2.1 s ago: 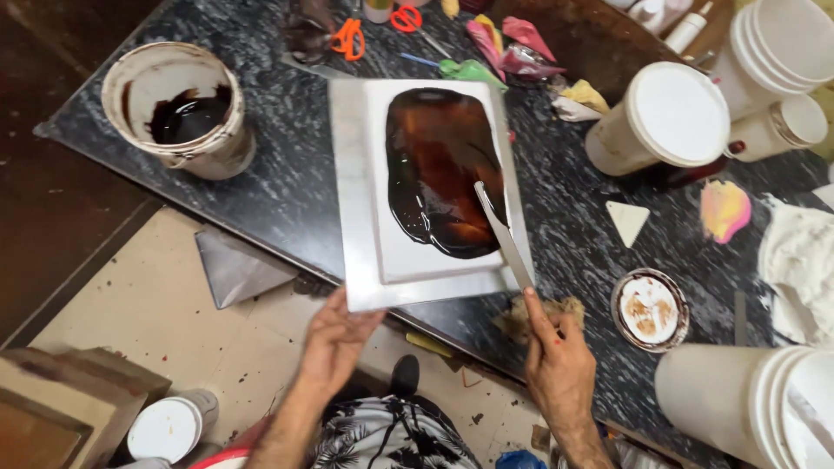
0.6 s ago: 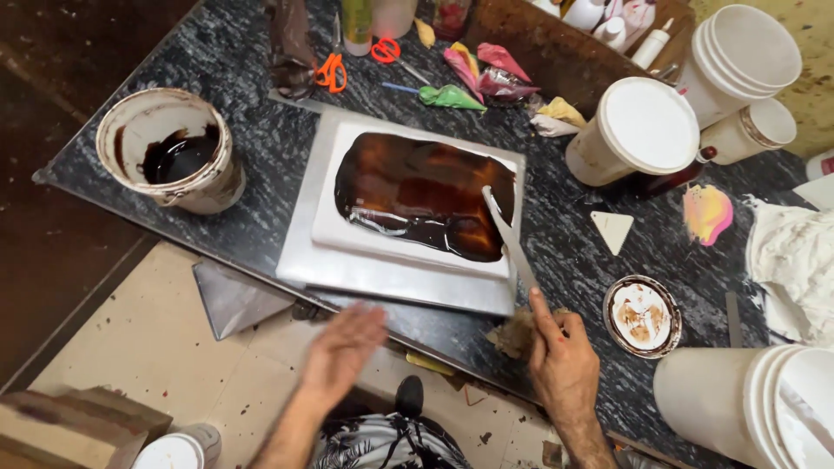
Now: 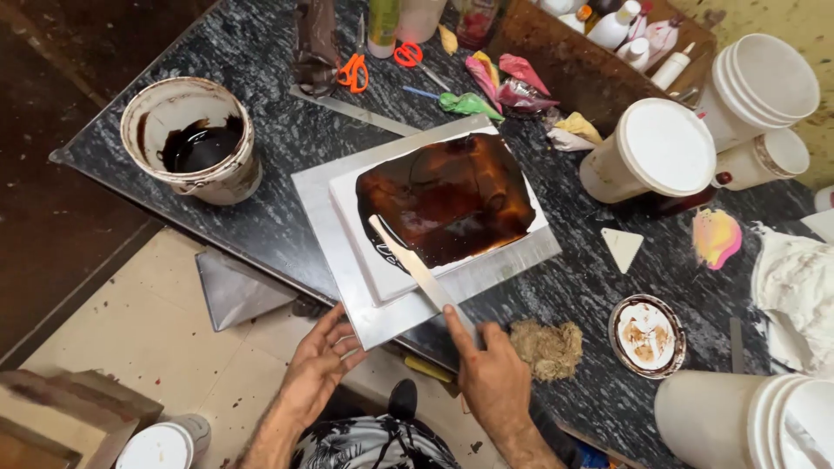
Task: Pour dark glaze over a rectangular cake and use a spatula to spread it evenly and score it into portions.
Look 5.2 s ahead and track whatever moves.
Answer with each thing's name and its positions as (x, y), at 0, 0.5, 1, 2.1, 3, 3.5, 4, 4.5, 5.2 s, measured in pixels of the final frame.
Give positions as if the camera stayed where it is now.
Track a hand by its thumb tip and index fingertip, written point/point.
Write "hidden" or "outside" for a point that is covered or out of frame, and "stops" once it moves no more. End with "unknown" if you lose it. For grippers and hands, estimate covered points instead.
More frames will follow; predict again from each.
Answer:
long metal spatula with black handle: (425, 278) (439, 259) (529, 240) (461, 254) (467, 289) (498, 276) (516, 269) (561, 242) (484, 195)
left hand: (344, 365)/(346, 306) (344, 369)/(347, 313) (342, 374)/(344, 316) (373, 373)/(365, 314) (363, 354)/(371, 315) (378, 365)/(385, 318) (382, 382)/(390, 327) (370, 333)/(388, 320) (310, 293)/(346, 291)
right hand: (475, 341)/(455, 302) (479, 328)/(464, 293) (541, 314)/(538, 280) (498, 323)/(485, 288) (505, 368)/(497, 330) (520, 354)/(516, 316) (531, 347)/(526, 308) (565, 320)/(568, 282) (509, 263)/(501, 227)

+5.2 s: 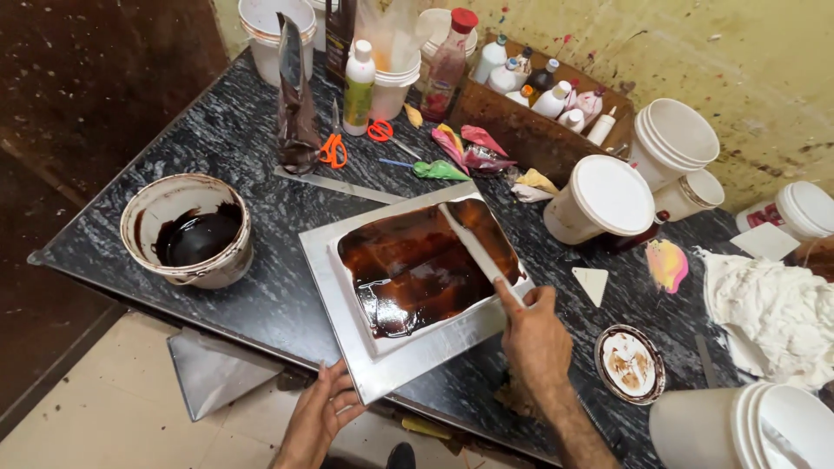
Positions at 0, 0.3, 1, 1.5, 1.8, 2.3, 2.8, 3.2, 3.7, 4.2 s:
glazed rectangular cake on silver board: (420, 283) (421, 285) (412, 281) (421, 279) (401, 292) (434, 268) (399, 291) (444, 274) (385, 290) (430, 274)
long metal spatula with black handle: (480, 255) (509, 239) (475, 243) (380, 292) (480, 243) (396, 274) (481, 258) (401, 301) (472, 271) (414, 329)
left hand: (322, 369)/(353, 361) (329, 371)/(354, 363) (331, 373)/(352, 365) (341, 380)/(357, 367) (328, 390)/(339, 377) (353, 370)/(367, 356) (327, 394)/(337, 380) (363, 375)/(370, 363) (311, 396)/(327, 382) (342, 375)/(365, 364)
right hand: (511, 315)/(499, 282) (531, 292)/(523, 267) (502, 296)/(492, 269) (439, 351)/(415, 311) (503, 292)/(494, 266) (442, 333)/(420, 296) (503, 308)/(497, 285) (451, 363)/(427, 326) (495, 324)/(489, 299) (472, 387)/(451, 351)

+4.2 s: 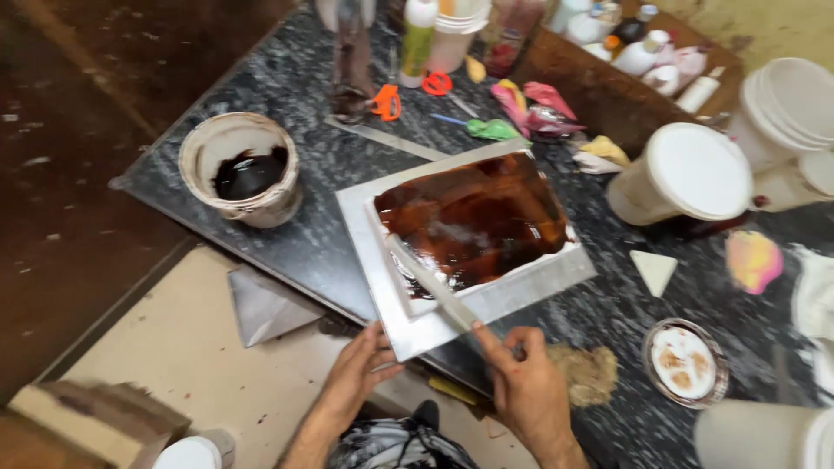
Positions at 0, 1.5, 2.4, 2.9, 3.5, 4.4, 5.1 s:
glazed rectangular cake on silver board: (467, 240) (444, 236) (451, 241) (454, 235) (459, 232) (416, 226) (416, 226)
long metal spatula with black handle: (443, 294) (425, 321) (548, 256) (558, 291) (504, 324) (510, 264) (326, 256)
left hand: (368, 330)/(393, 322) (356, 334)/(381, 327) (368, 346)/(383, 332) (411, 388)/(408, 341) (411, 384)/(411, 336) (375, 343)/(367, 311) (192, 247)/(191, 234)
right hand: (498, 360)/(479, 321) (471, 391)/(456, 353) (570, 328)/(564, 296) (564, 369)/(569, 338) (534, 401)/(531, 364) (529, 334)/(530, 293) (368, 330)/(340, 282)

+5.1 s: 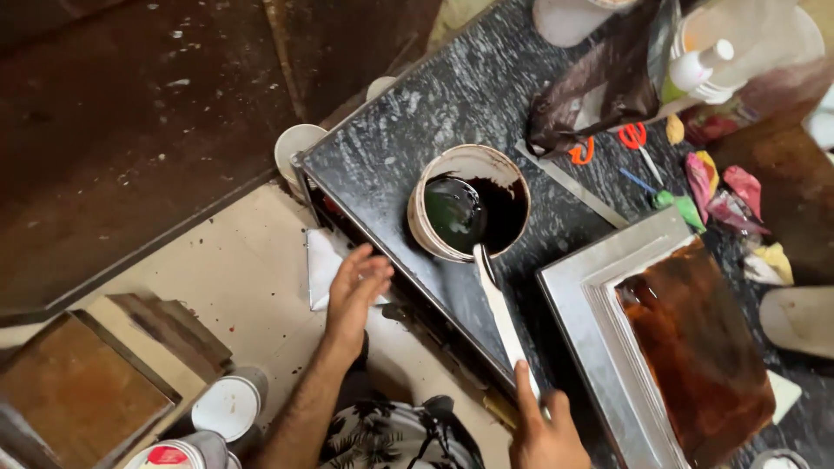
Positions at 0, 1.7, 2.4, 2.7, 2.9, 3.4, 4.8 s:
glazed rectangular cake on silver board: (671, 352) (671, 352) (698, 392) (691, 390) (683, 386) (671, 375) (652, 366)
long metal spatula with black handle: (503, 323) hidden hidden (774, 412) (759, 409) (690, 386) (711, 401)
left hand: (378, 271)/(370, 248) (411, 336)/(441, 293) (488, 374)/(502, 330) (500, 396)/(507, 345) stops

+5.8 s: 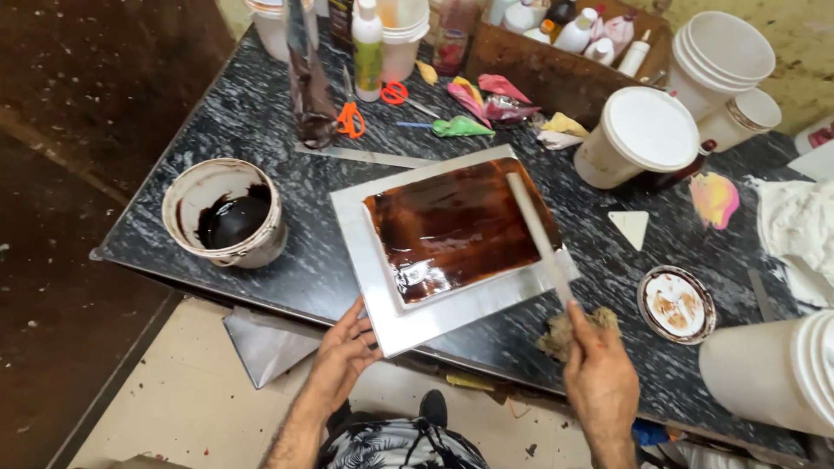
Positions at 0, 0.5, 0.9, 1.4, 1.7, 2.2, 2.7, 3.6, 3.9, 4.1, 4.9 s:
glazed rectangular cake on silver board: (453, 242) (460, 241) (457, 245) (467, 235) (466, 234) (462, 231) (462, 227) (462, 227) (462, 227) (462, 227) (476, 213)
long metal spatula with black handle: (547, 254) (472, 276) (542, 278) (501, 301) (556, 291) (524, 310) (438, 316) (617, 326) (690, 329) (622, 336) (632, 202)
left hand: (369, 347)/(366, 297) (375, 346)/(370, 298) (370, 343)/(367, 301) (380, 334)/(376, 292) (382, 337)/(377, 289) (373, 340)/(372, 290) (304, 313)/(298, 285) (236, 204)/(277, 177) (241, 239)/(265, 210) (240, 300)/(211, 251) (413, 307)/(391, 279)
right hand: (563, 338)/(564, 305) (519, 358)/(512, 320) (557, 371)/(556, 335) (528, 382)/(521, 344) (554, 389)/(554, 353) (538, 398)/(535, 361) (499, 400)/(494, 367) unknown

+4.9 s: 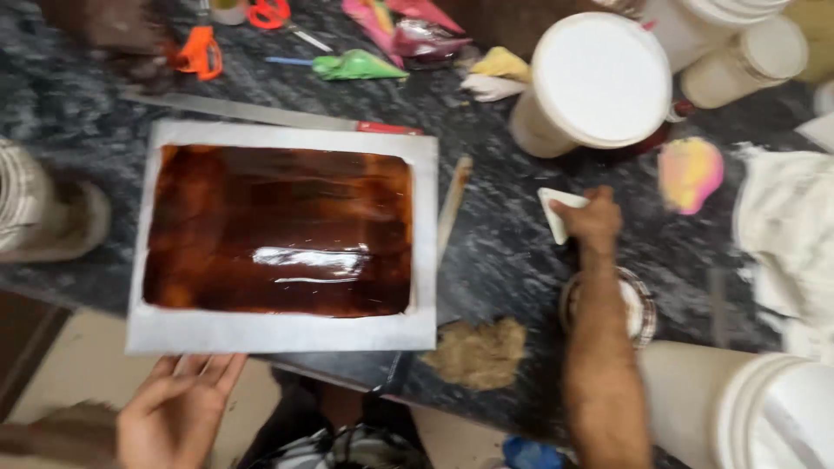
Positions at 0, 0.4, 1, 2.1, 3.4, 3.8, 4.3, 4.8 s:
glazed rectangular cake on silver board: (281, 237) (256, 238) (259, 237) (275, 236) (271, 223) (276, 250) (288, 246) (261, 226)
white triangular scraper: (560, 211) (508, 275) (416, 194) (400, 186) (370, 335) (457, 295) (358, 271) (433, 352)
left hand: (188, 373)/(194, 316) (237, 384)/(231, 333) (200, 382)/(202, 338) (202, 419)/(193, 359) (310, 408)/(306, 348) (245, 407)/(262, 368) (232, 441)/(241, 377) (259, 411)/(261, 360)
right hand: (548, 201)/(592, 195) (523, 257)/(531, 243) (440, 229)/(443, 214) (407, 231)/(414, 216) (383, 383)/(391, 366) (467, 334)/(475, 331) (359, 325)/(368, 309) (458, 393)/(464, 383)

